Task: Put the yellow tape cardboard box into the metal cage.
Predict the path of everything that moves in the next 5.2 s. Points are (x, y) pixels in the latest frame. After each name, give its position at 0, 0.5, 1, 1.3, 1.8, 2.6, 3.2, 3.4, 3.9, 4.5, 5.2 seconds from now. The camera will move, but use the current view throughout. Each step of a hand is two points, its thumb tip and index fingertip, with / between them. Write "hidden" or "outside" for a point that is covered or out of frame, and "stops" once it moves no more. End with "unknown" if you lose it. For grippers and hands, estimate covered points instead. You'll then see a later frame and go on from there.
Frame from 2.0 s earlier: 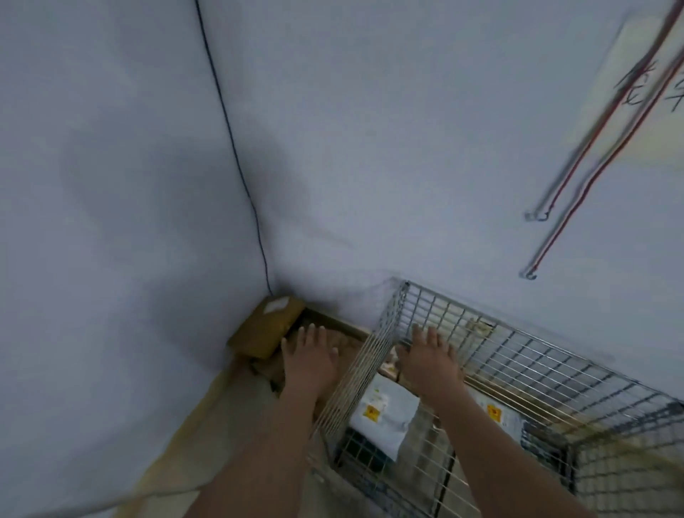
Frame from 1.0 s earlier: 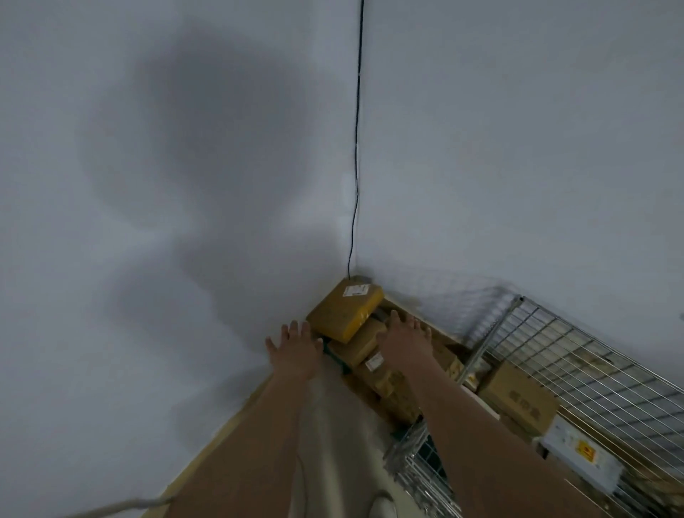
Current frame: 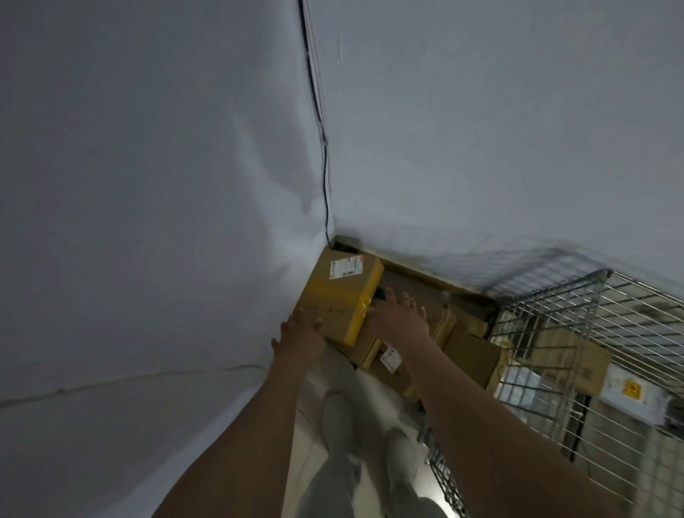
cardboard box with yellow tape: (339, 296) (339, 296) (339, 295) (345, 294) (406, 283) outside outside outside outside (664, 503) (585, 461)
left hand: (320, 318)/(301, 309) (331, 315)/(327, 327) (334, 314)/(333, 326) (334, 311)/(334, 324) (343, 293)/(334, 304) (605, 444)/(530, 403) outside outside outside (615, 465)/(589, 460) (543, 433)/(531, 438)
right hand: (372, 307)/(390, 288) (364, 306)/(367, 314) (348, 302)/(364, 305) (355, 303)/(367, 306) (429, 301)/(440, 305) outside outside outside outside outside (614, 479)/(608, 479)

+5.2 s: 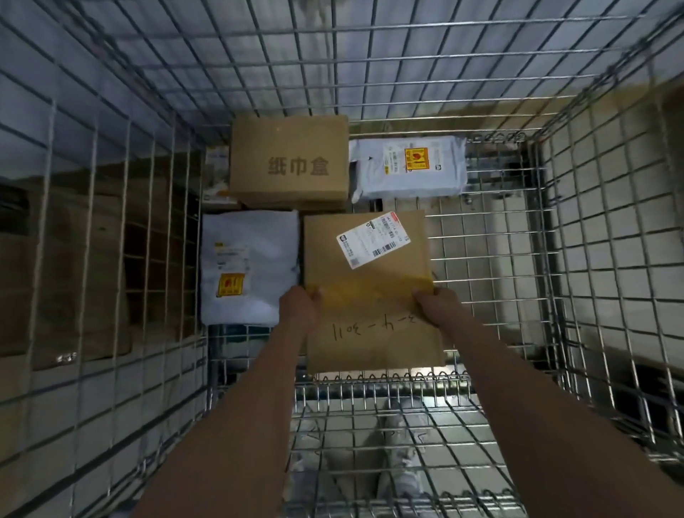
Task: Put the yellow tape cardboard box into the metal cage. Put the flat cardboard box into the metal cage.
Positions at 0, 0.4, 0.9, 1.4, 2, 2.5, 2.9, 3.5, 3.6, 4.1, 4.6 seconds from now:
cardboard box with yellow tape: (371, 290) (364, 277) (349, 268) stops
left hand: (319, 286)/(315, 300) (311, 274)/(308, 286) (308, 272)/(302, 280) outside/(8, 157) unknown
right hand: (419, 291)/(423, 294) (405, 278)/(409, 278) (424, 267)/(432, 261) (354, 78)/outside unknown

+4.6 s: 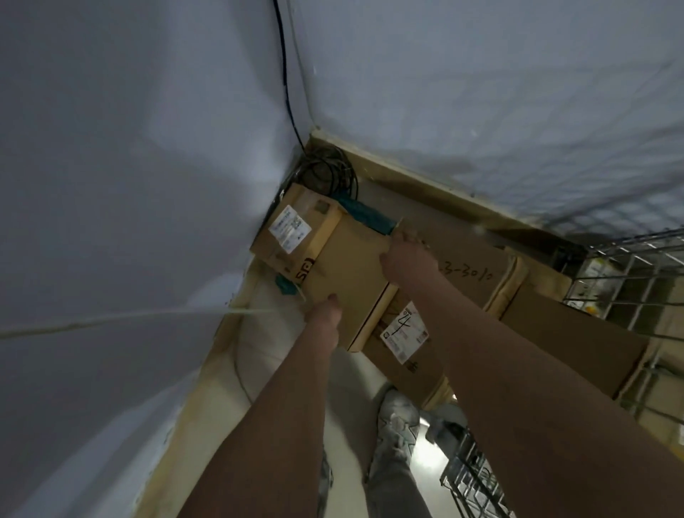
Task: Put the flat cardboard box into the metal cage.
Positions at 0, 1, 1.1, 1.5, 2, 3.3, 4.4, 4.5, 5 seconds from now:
flat plain cardboard box: (347, 278) (623, 142) outside hidden hidden outside outside outside outside
left hand: (332, 293)/(329, 310) (491, 109)/(349, 139) unknown
right hand: (385, 251)/(400, 227) outside unknown

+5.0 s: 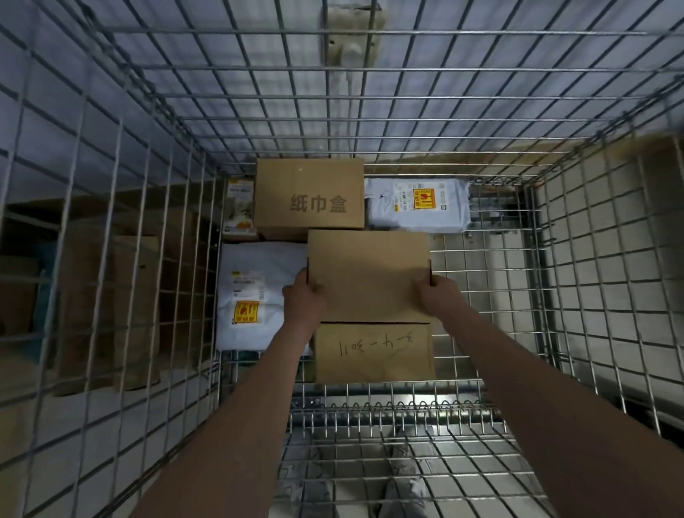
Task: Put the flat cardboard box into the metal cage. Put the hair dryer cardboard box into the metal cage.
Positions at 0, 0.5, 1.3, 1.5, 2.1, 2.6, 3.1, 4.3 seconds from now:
left hand: (317, 284)/(312, 265) (328, 288)/(317, 263) (331, 281)/(316, 257) (307, 243)/(291, 224) unknown
right hand: (418, 276)/(420, 282) (423, 291)/(422, 279) (443, 285)/(448, 261) (457, 256)/(465, 219) unknown

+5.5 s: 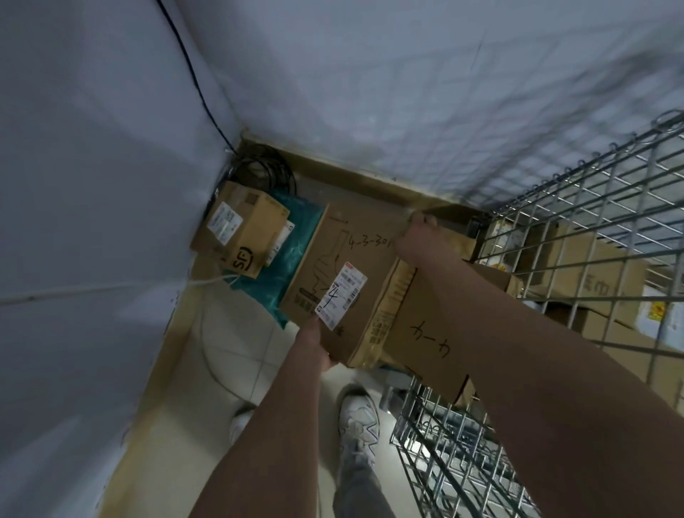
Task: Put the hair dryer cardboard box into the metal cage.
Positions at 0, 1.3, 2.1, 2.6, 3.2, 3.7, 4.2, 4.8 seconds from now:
cardboard box with hair dryer drawing: (351, 282) (337, 247) hidden hidden hidden outside outside outside
left hand: (331, 315)/(339, 324) (297, 302)/(303, 310) unknown
right hand: (401, 235)/(420, 211) (402, 147)/(439, 151) unknown

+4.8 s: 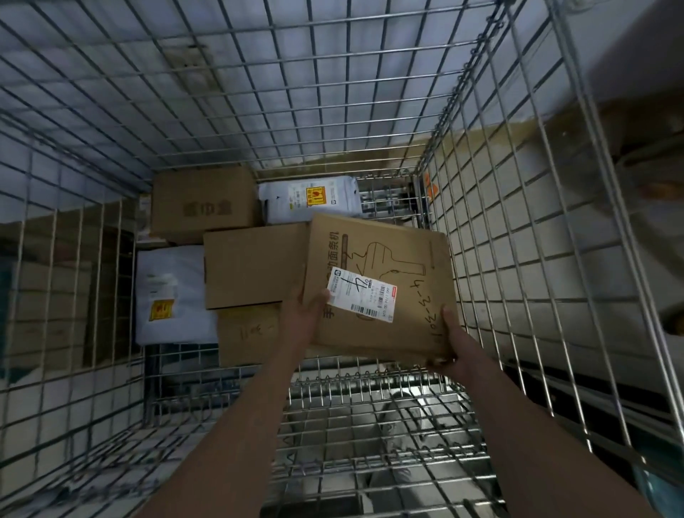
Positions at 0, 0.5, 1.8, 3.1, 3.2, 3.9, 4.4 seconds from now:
cardboard box with hair dryer drawing: (379, 288) (369, 281) (375, 295) (364, 276) (349, 269) (263, 298) (302, 284)
left hand: (329, 289)/(316, 282) (332, 285)/(312, 266) (341, 313)/(315, 288) (322, 289)/(315, 285) (303, 284)/(302, 280) (190, 307)/(200, 306) (180, 276)/(172, 271)
right hand: (439, 306)/(428, 325) (413, 306)/(409, 313) (381, 310)/(382, 322) (415, 308)/(404, 312) (421, 300)/(408, 305) (311, 278)/(328, 302) (343, 268)/(353, 291)

